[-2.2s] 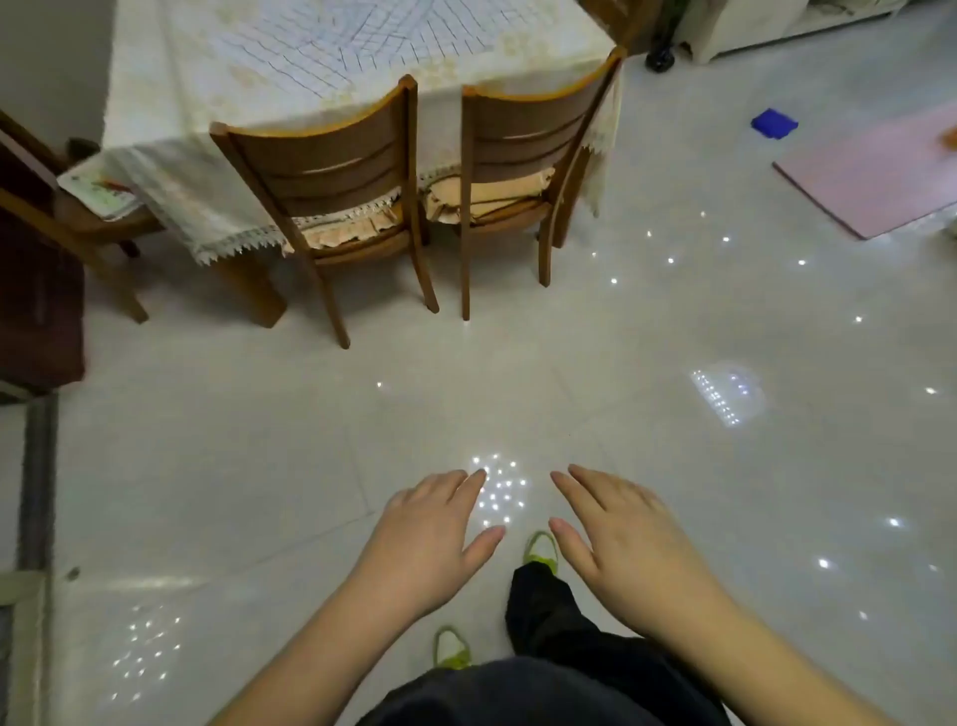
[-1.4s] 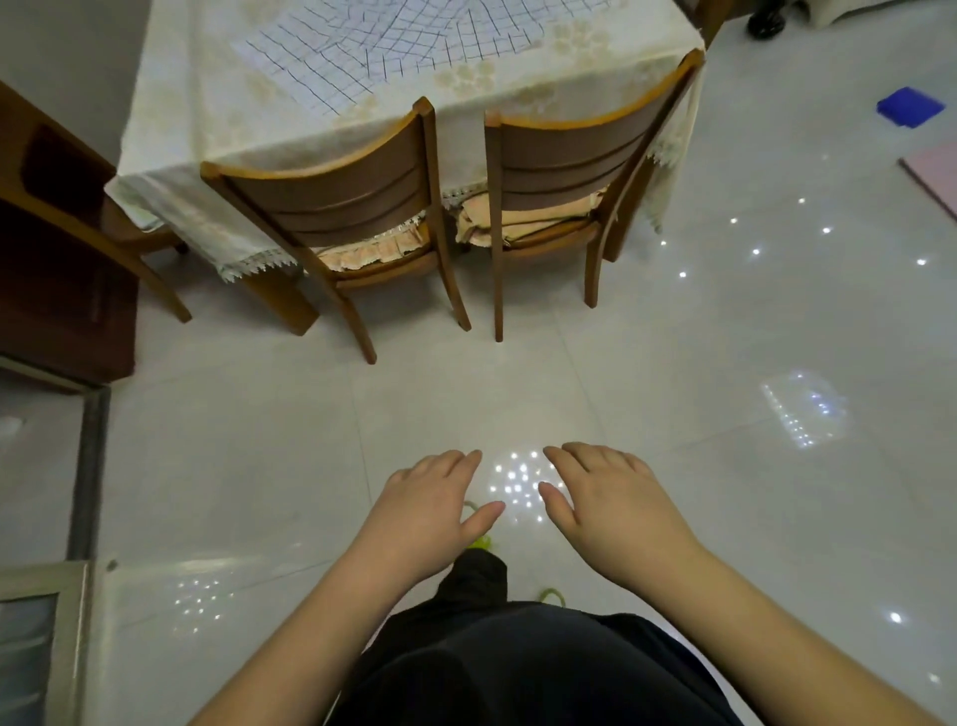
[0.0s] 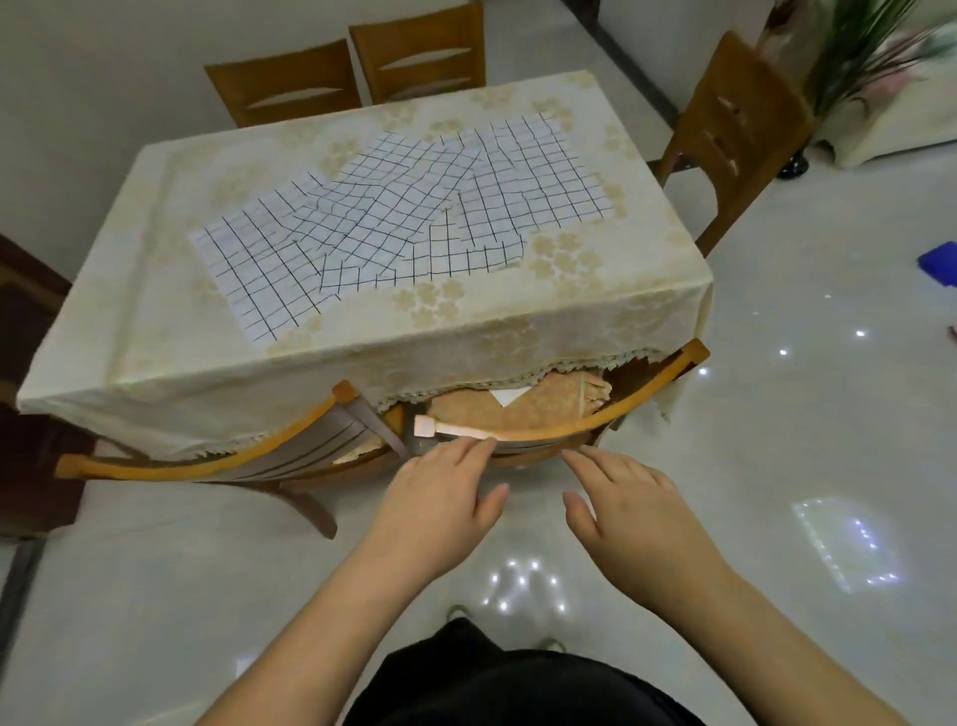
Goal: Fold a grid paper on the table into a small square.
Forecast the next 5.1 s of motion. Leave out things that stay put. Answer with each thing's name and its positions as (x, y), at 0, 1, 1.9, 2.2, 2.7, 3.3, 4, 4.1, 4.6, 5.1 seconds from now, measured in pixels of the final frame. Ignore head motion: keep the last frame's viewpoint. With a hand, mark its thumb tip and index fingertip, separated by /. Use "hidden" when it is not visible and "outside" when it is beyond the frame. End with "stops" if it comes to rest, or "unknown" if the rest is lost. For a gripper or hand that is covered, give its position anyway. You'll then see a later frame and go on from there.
white grid paper: (419, 247) (419, 247) (427, 258) (430, 258) (455, 272) (478, 295) (501, 304) (518, 302) (559, 305) (538, 294)
left hand: (509, 475)/(498, 419) (442, 292)/(432, 270) (414, 278)/(398, 259) (414, 278)/(401, 259) (448, 276)/(439, 278) (471, 286)/(462, 288) (480, 265)/(465, 284) (484, 268)/(471, 280) (516, 307)/(518, 290) (481, 262)/(474, 268)
right hand: (567, 493)/(560, 446) (476, 285)/(484, 271) (430, 297)/(425, 279) (435, 291)/(437, 270) (502, 327)/(505, 319) (532, 300)/(540, 297) (550, 303)/(558, 308) (568, 304)/(576, 307) (618, 292)/(617, 295) (607, 261)/(613, 261)

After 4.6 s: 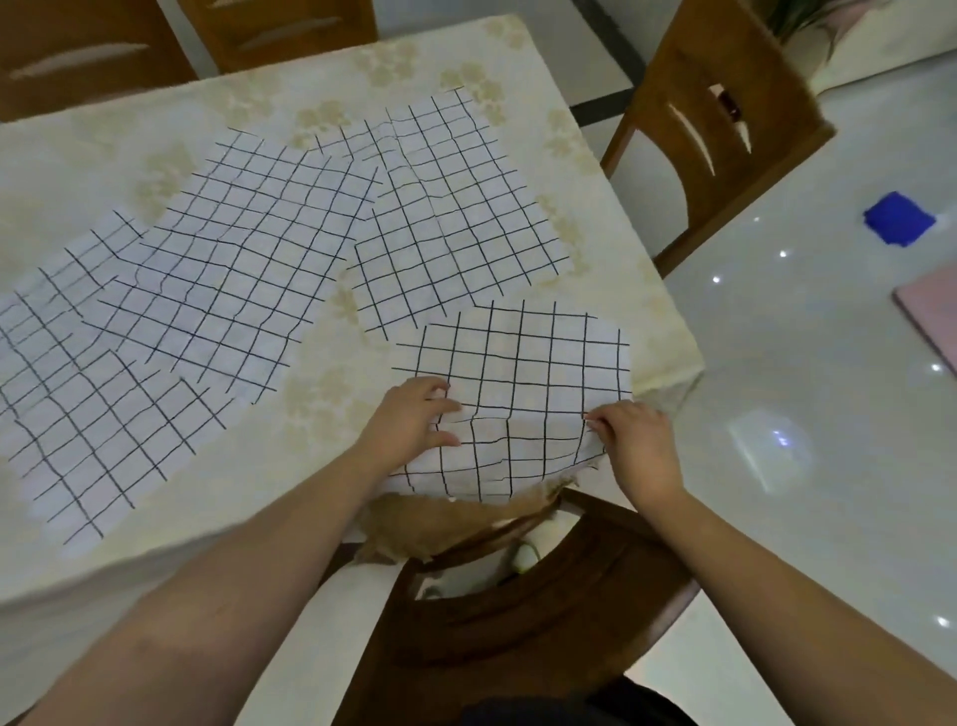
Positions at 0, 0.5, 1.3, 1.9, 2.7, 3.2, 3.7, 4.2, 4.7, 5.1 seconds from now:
white grid paper: (511, 407) (478, 413) (340, 397) (356, 383) (407, 449) (372, 342) (406, 400) (357, 411) (366, 416) (406, 451)
left hand: (456, 442)/(455, 406) (397, 403)/(388, 406) (243, 336)/(255, 328) (269, 384)/(206, 348) (321, 422)/(316, 404) (298, 400)/(307, 385) (350, 461)/(351, 449) (333, 457)/(362, 460) (358, 470)/(350, 456) (344, 463)/(360, 447)
right hand: (593, 422)/(591, 421) (578, 393)/(585, 390) (411, 384)/(409, 304) (437, 332)/(448, 358) (479, 337)/(485, 371) (478, 337)/(488, 346) (499, 415)/(516, 403) (384, 431)/(384, 425) (423, 432)/(426, 416) (458, 430)/(481, 395)

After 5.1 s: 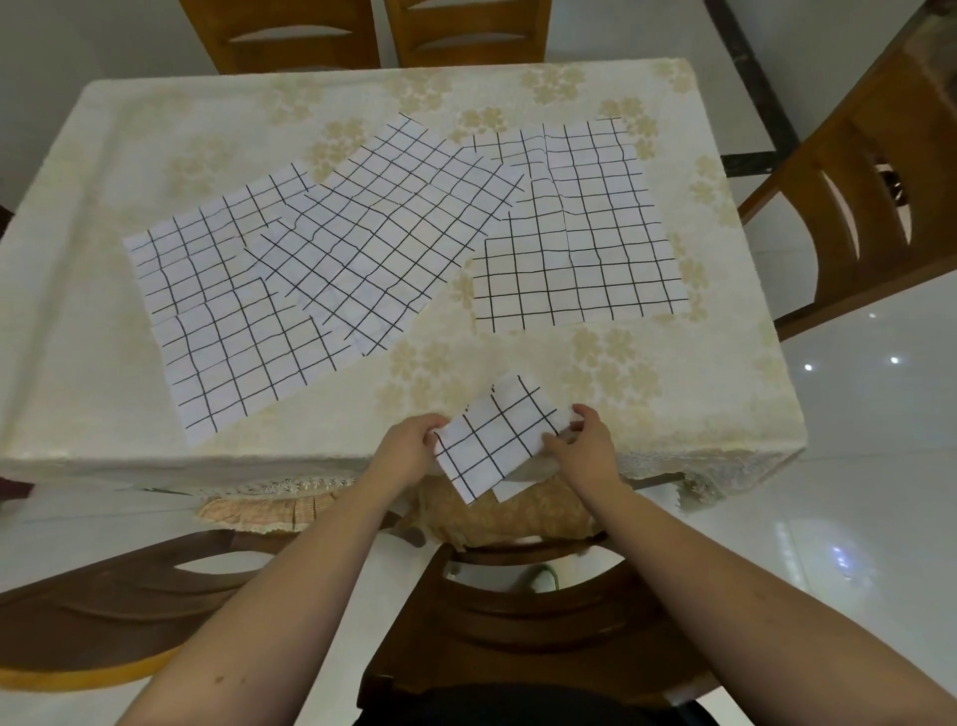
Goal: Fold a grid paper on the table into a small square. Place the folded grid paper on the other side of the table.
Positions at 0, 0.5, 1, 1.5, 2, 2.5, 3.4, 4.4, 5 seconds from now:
white grid paper: (498, 436) (481, 435) (478, 430) (482, 486) (581, 549) (882, 713) outside outside outside
left hand: (432, 430)/(447, 421) (433, 424)/(425, 419) (442, 419)/(448, 408) (443, 429)/(434, 424) (519, 503)/(521, 497) (802, 624)/(795, 629) outside outside outside
right hand: (543, 432)/(572, 406) (533, 431)/(547, 429) (529, 433)/(539, 418) (539, 484)/(532, 481) (642, 577)/(640, 570) outside outside outside outside

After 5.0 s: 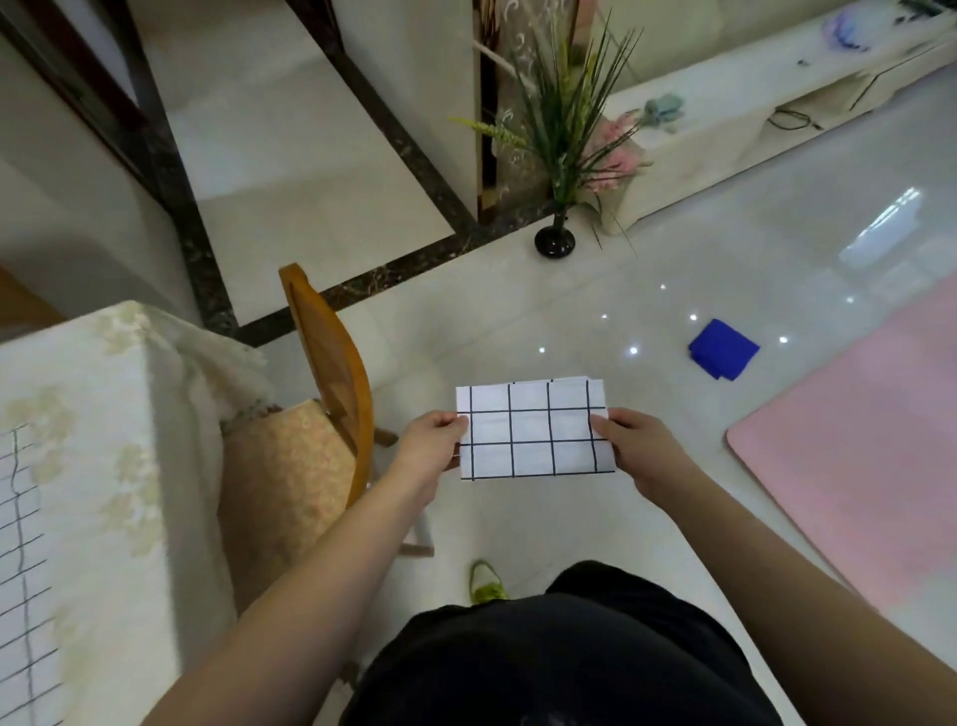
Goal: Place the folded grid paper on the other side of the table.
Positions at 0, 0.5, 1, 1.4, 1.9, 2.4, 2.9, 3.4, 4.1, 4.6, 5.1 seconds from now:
white grid paper: (534, 428) (529, 273) (450, 180) (344, 129) (249, 124) (156, 124) (76, 202) (23, 282) outside (1, 317) outside
left hand: (464, 420)/(471, 424) (464, 313)/(465, 309) (398, 232)/(404, 241) (306, 189)/(313, 194) (231, 200)/(236, 202) (167, 227)/(163, 233) (111, 304)/(116, 310) (84, 385)/(95, 396) (43, 415)/(46, 425) (85, 377)/(60, 408) (82, 387)/(41, 434)
right hand: (593, 421)/(586, 423) (567, 293)/(562, 299) (488, 203)/(483, 209) (389, 145)/(385, 151) (293, 147)/(292, 153) (201, 165)/(195, 170) (130, 238)/(130, 245) (77, 303)/(81, 310) (21, 328)/(43, 314) (97, 352)/(76, 374) (91, 340)/(78, 357)

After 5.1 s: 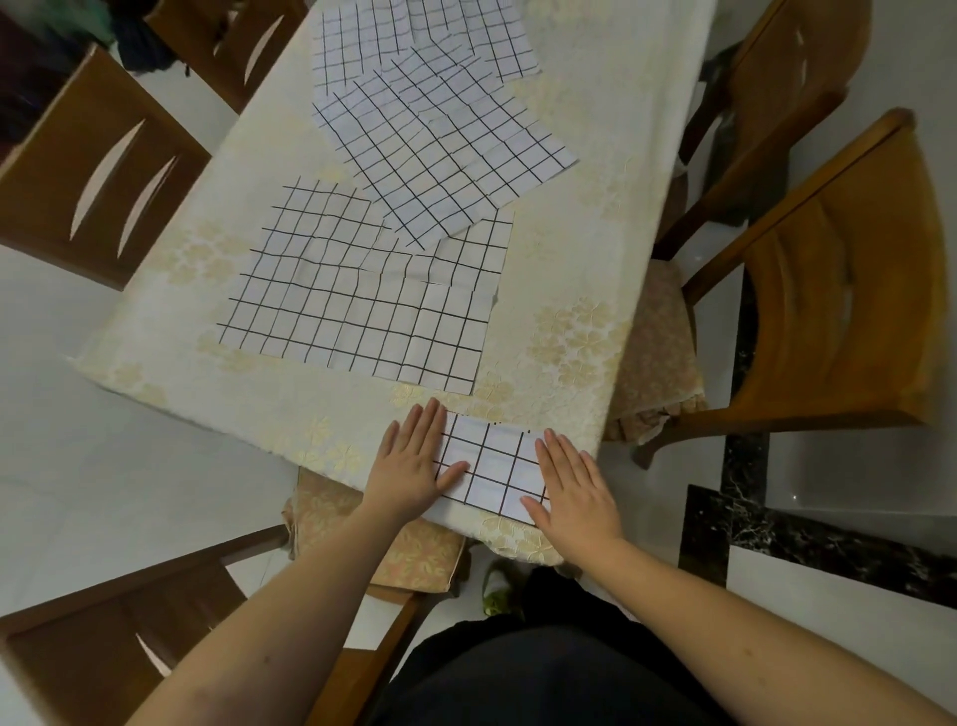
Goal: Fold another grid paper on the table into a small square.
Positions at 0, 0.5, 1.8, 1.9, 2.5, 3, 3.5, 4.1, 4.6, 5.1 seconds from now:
white grid paper: (492, 469) (488, 477) (470, 467) stops
white grid paper: (374, 287) (374, 287) (374, 287) (374, 287) (369, 295) (368, 296) (442, 362) (446, 405) (446, 383) (437, 292)
left hand: (463, 460)/(438, 406) (432, 425)/(433, 423) (384, 408)/(383, 397) (379, 406)/(378, 395) (361, 407)/(364, 405) (356, 394)/(372, 401) (379, 392)/(368, 416) (353, 421)/(353, 422) (336, 389)/(323, 392) (277, 276)/(275, 268)
right hand: (527, 494)/(549, 458) (537, 448)/(538, 429) (481, 322)/(501, 299) (481, 315)/(509, 295) (471, 307)/(477, 310) (456, 297)/(464, 301) (532, 394)/(558, 429) (509, 332)/(546, 334) (527, 316)/(540, 317) (532, 212)/(539, 200)

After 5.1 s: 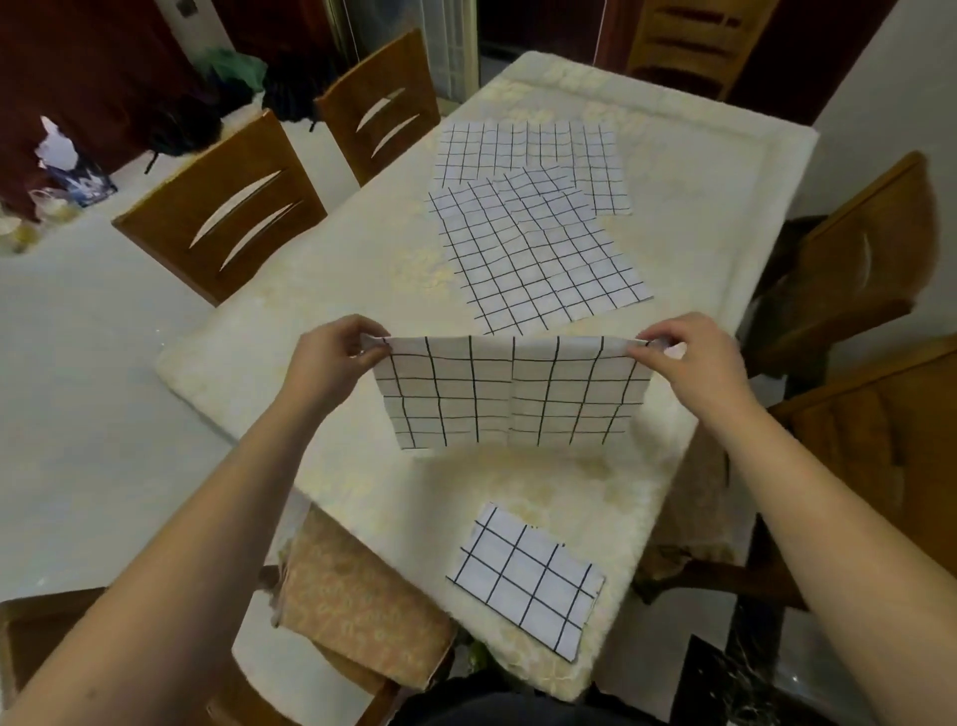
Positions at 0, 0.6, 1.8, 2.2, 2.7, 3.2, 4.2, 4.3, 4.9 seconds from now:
white grid paper: (513, 389) (518, 395) (508, 433) (500, 488) (501, 484) (494, 482) (510, 528) (509, 529) (520, 531)
left hand: (386, 346)/(385, 338) (386, 442)/(403, 433) (479, 483)/(466, 481) (442, 472)/(448, 463) (440, 477)/(446, 471) (443, 477)/(450, 463) (444, 478)/(449, 466) (443, 476)/(442, 453) (463, 493)/(464, 487)
right hand: (627, 349)/(634, 339) (632, 468)/(619, 466) (588, 462)/(577, 481) (575, 440)/(577, 432) (552, 466)/(574, 465) (553, 478)/(554, 476) (572, 475)/(572, 465) (576, 477)/(575, 471) (578, 482)/(574, 494)

